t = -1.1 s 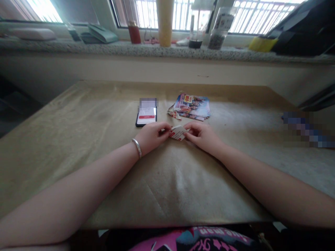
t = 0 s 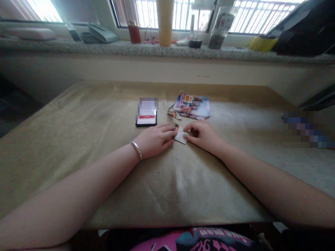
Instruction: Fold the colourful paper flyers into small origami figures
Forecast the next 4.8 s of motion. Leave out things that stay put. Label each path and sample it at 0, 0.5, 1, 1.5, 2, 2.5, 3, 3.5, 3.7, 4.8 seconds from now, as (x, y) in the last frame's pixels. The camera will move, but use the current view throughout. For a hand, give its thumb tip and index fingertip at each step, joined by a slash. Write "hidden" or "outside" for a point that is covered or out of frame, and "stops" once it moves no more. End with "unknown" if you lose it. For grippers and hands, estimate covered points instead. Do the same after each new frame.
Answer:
left hand: (173, 141)/(178, 135) (174, 138)/(176, 133) (173, 138)/(176, 129) (172, 137)/(175, 134) (173, 137)/(175, 139) (173, 140)/(180, 139) (173, 139)/(179, 139) (166, 140)/(174, 141) (165, 141)/(174, 141) (171, 140)/(174, 140)
right hand: (184, 136)/(184, 133) (182, 138)/(182, 130) (183, 139)/(185, 137) (183, 137)/(186, 138) (185, 139)/(180, 140) (185, 140)/(180, 141) (186, 139)/(179, 139) (190, 141)/(185, 143) (192, 140)/(188, 144) (185, 143)/(178, 138)

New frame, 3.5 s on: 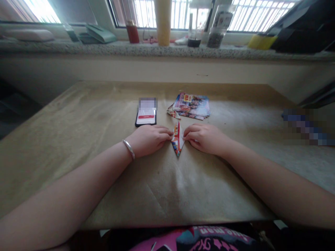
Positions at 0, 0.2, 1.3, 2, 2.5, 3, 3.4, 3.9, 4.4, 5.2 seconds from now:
left hand: (165, 140)/(173, 140) (164, 140)/(173, 140) (170, 139)/(173, 139) (171, 137)/(172, 133) (172, 139)/(172, 136) (170, 139)/(174, 133) (169, 137)/(174, 132) (169, 133)/(175, 136) (171, 138)/(175, 140) (172, 140)/(178, 140)
right hand: (189, 140)/(184, 142) (191, 140)/(187, 143) (185, 142)/(178, 137) (183, 143)/(180, 133) (183, 144)/(185, 140) (184, 140)/(186, 138) (185, 138)/(182, 134) (188, 137)/(184, 139) (187, 137)/(182, 139) (186, 134)/(184, 132)

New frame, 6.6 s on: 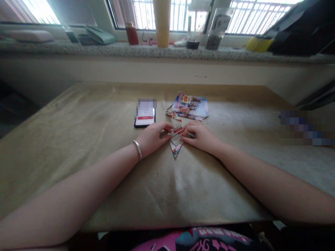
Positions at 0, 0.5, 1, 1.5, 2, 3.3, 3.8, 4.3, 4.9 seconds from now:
left hand: (170, 136)/(172, 131) (170, 136)/(173, 131) (173, 138)/(176, 138) (171, 138)/(177, 140) (168, 139)/(172, 141) (170, 144)/(179, 141) (172, 146)/(178, 136) (173, 146)/(178, 138) (167, 140)/(171, 139)
right hand: (180, 139)/(183, 139) (180, 137)/(182, 137) (182, 137)/(179, 138) (183, 139)/(179, 141) (186, 139)/(181, 142) (183, 143)/(177, 135) (186, 139)/(177, 136) (188, 139)/(181, 139) (183, 143)/(182, 138)

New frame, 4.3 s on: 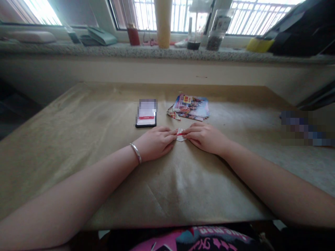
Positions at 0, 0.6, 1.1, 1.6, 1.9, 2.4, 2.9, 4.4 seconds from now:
left hand: (174, 145)/(179, 138) (168, 139)/(172, 139) (173, 139)/(177, 138) (173, 142)/(172, 141) (174, 143)/(182, 138) (174, 143)/(182, 138) (175, 142)/(181, 138) (172, 141)/(180, 138)

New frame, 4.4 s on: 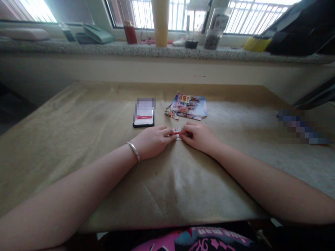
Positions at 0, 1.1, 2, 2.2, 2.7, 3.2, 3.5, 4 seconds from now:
left hand: (170, 141)/(178, 137) (169, 140)/(178, 138) (164, 139)/(168, 141) (164, 140)/(167, 141) (167, 139)/(173, 136) (170, 140)/(178, 136) stops
right hand: (182, 135)/(182, 137) (186, 137)/(182, 138) (192, 138)/(189, 141) (192, 137)/(188, 140) (190, 132)/(187, 130) (188, 137)/(183, 140) (188, 134)/(180, 131) (183, 139)/(180, 140)

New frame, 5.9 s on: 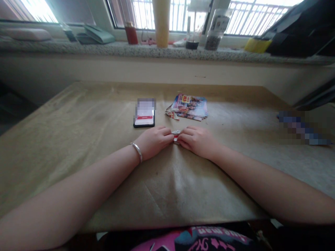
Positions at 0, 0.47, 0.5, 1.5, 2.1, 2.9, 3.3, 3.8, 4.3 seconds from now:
left hand: (173, 140)/(170, 141) (172, 142)/(171, 141) (172, 142)/(171, 141) (173, 144)/(179, 141) (172, 145)/(180, 141) (173, 145)/(178, 142) (173, 145)/(179, 142) (171, 146)/(178, 142) (169, 146)/(178, 142)
right hand: (178, 141)/(180, 142) (181, 142)/(182, 142) (181, 142)/(182, 142) (186, 141)/(185, 142) (182, 138)/(183, 139) (182, 140)/(180, 141) (182, 140)/(181, 141) (186, 141)/(180, 142) (188, 141)/(184, 143)

